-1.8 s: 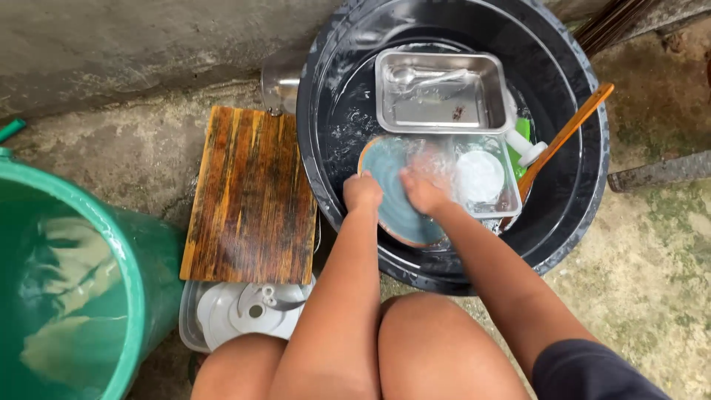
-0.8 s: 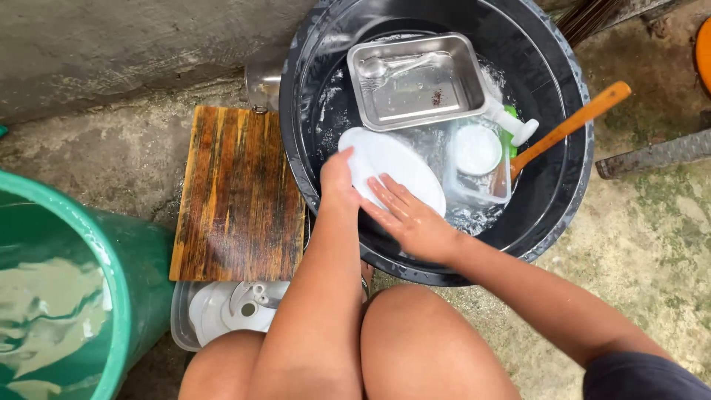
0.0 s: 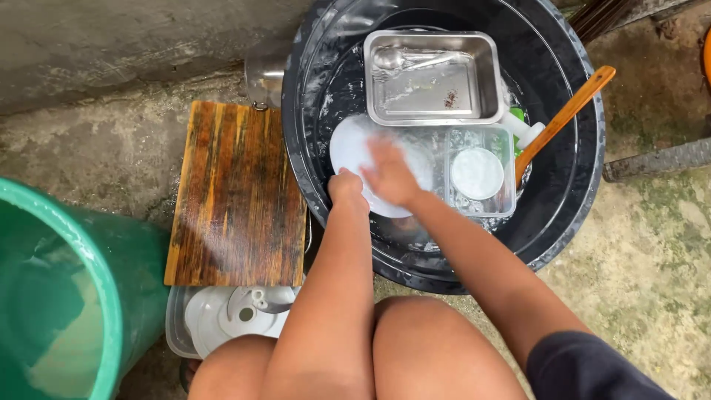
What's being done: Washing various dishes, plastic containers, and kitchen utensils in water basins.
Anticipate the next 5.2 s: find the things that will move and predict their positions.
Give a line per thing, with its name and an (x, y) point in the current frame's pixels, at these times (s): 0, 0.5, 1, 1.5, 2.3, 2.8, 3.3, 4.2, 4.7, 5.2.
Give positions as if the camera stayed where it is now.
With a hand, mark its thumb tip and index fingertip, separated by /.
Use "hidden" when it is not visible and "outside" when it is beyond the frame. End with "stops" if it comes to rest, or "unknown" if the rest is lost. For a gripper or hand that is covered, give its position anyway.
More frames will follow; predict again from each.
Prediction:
blue plate with white underside: (380, 166) (378, 166) (344, 115) outside outside outside outside outside outside (10, 314)
left hand: (344, 170)/(345, 173) (346, 159)/(347, 162) (301, 85)/(296, 95) outside outside outside outside outside outside outside
right hand: (368, 165)/(381, 140) (381, 154)/(390, 142) (421, 81)/(388, 78) (183, 31)/(204, 48) outside outside outside outside outside outside

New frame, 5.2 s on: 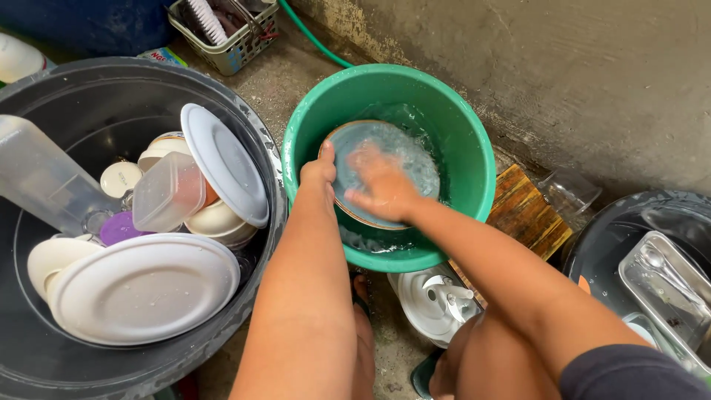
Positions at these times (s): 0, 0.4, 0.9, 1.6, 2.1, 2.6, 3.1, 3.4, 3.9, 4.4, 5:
blue plate with white underside: (381, 174) (378, 177) (375, 174) (405, 162) (380, 164) (377, 164) (380, 166) (355, 125) (125, 94) (152, 75) (114, 113)
left hand: (330, 142)/(327, 162) (323, 142)/(330, 163) (325, 149)/(330, 162) (398, 132)/(374, 155) (334, 140)/(339, 143) (324, 144)/(329, 155) (361, 146)/(360, 142) (325, 92)/(329, 85) (152, 89)/(135, 89) (204, 92)/(189, 92) (279, 84)/(216, 47)
right hand: (354, 190)/(361, 153) (340, 207)/(339, 169) (355, 182)/(359, 152) (415, 116)/(434, 118) (352, 208)/(344, 169) (343, 199)/(334, 166) (376, 158)/(374, 138) (406, 127)/(399, 145) (389, 133)/(389, 135) (384, 133)/(384, 136) (387, 122)/(385, 119)

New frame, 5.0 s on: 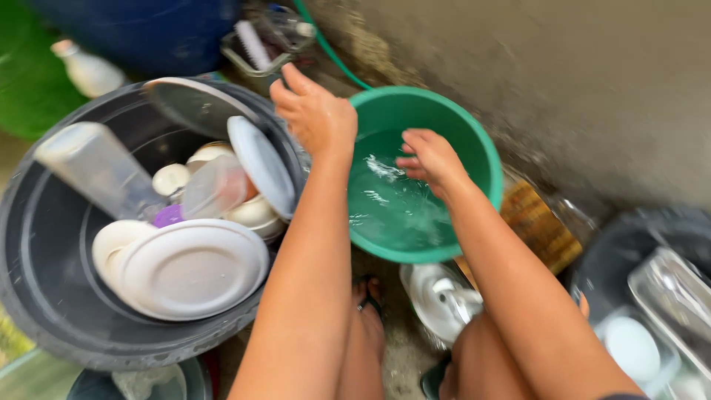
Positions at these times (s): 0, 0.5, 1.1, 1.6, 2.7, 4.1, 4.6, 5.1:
clear rectangular plastic container: (628, 350) (628, 350) (616, 355) (678, 344) (380, 178) (391, 213) (404, 212) (387, 167)
left hand: (321, 100)/(276, 70) (573, 198)/(557, 180) (631, 343)/(617, 326) (631, 307)/(624, 285) (375, 183)/(364, 182) (379, 188)/(372, 204) (397, 191)/(395, 185) (371, 179)/(354, 139)
right hand: (409, 134)/(407, 133) (585, 207)/(592, 200) (587, 378)/(586, 377) outside (383, 255)/(376, 229) (371, 222)/(363, 206) (379, 214)/(386, 190) (395, 226)/(397, 205)

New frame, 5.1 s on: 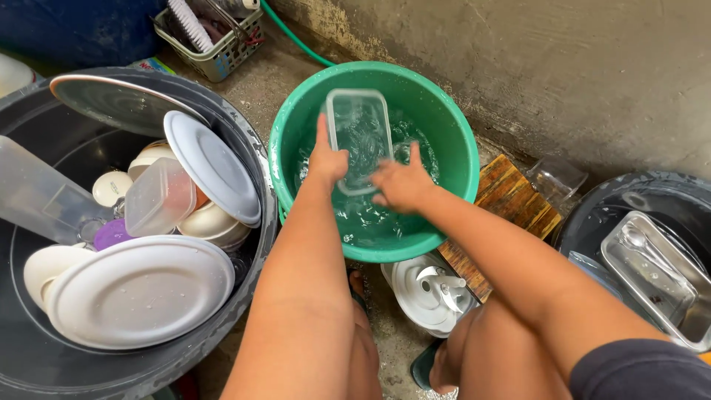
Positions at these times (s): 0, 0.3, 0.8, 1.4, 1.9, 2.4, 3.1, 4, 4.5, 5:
clear rectangular plastic container: (359, 141) (350, 138) (362, 135) (359, 151) (343, 174) (364, 147) (380, 157) (384, 129) (353, 86) (171, 110)
left hand: (343, 156)/(319, 114) (331, 153)/(326, 132) (348, 147)/(347, 149) (332, 125)/(338, 151) (347, 159)/(345, 162) (322, 116)/(347, 150) (350, 161)/(342, 156) (377, 105)/(357, 122) (353, 97)/(356, 91) (212, 92)/(199, 142)
right hand: (373, 205)/(374, 182) (329, 211)/(336, 187) (341, 192)/(351, 194) (398, 136)/(388, 156) (365, 131)/(356, 146) (391, 116)/(376, 142) (382, 194)/(367, 187) (391, 125)/(385, 123) (420, 97)/(396, 92) (357, 150)/(365, 135)

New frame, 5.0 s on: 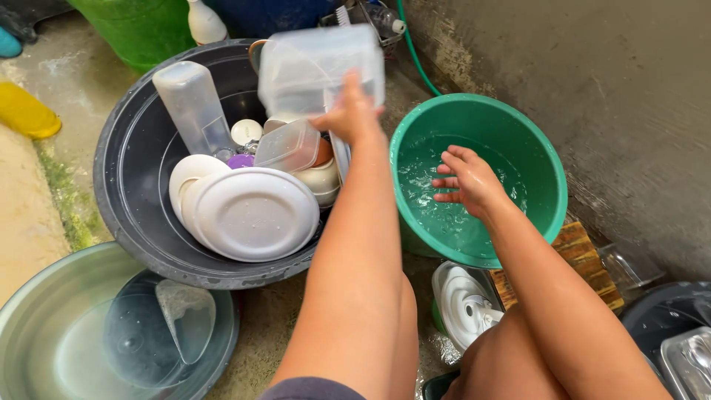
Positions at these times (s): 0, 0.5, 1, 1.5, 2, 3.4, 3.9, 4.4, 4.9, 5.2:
clear rectangular plastic container: (322, 71) (273, 130) (253, 124) stops
clear snap-lock container lid: (603, 368) (603, 368) (603, 368) (603, 368) (603, 368) outside (565, 173) (430, 202) (430, 188) (425, 186)
left hand: (358, 69)/(320, 105) (279, 106)/(271, 170) (383, 69)/(334, 73) (602, 250)/(588, 245) (657, 339)/(636, 331) (620, 279)/(603, 258) (508, 140)/(478, 149) (416, 170)/(395, 167) (406, 156)/(408, 163) (416, 171)/(419, 179)
right hand: (445, 154)/(450, 148) (446, 162)/(445, 158) (494, 147)/(489, 144) (638, 326)/(641, 333) (584, 387)/outside outside (645, 175)/(651, 164) (477, 182)/(469, 181) (417, 174)/(428, 151) (414, 186)/(438, 172)

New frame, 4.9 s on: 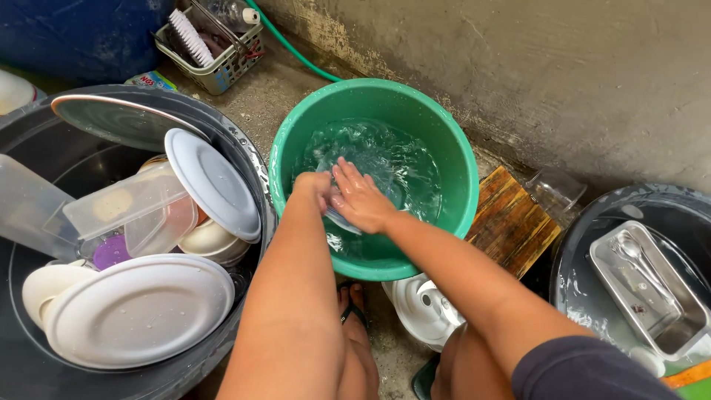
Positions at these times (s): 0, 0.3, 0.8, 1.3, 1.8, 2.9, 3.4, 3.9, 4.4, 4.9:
clear snap-lock container lid: (361, 198) (356, 198) (373, 194) (357, 176) (365, 192) (354, 133) (135, 182) (199, 284) (176, 350) hidden
left hand: (328, 170)/(333, 175) (342, 182)/(349, 189) (343, 174)/(346, 184) (323, 139)/(339, 139) (336, 172)/(336, 176) (332, 147)/(310, 127) (155, 162)/(117, 155) (184, 246)/(156, 223) (391, 183)/(383, 165) (606, 280)/(595, 261)
right hand: (335, 197)/(340, 164) (338, 209)/(362, 179) (392, 158)/(400, 165) (354, 178)/(343, 159) (345, 190)/(347, 166) (392, 142)/(396, 133) (390, 174)/(400, 151) (389, 176)/(394, 153) (493, 169)/(496, 154) (633, 340)/(651, 336)

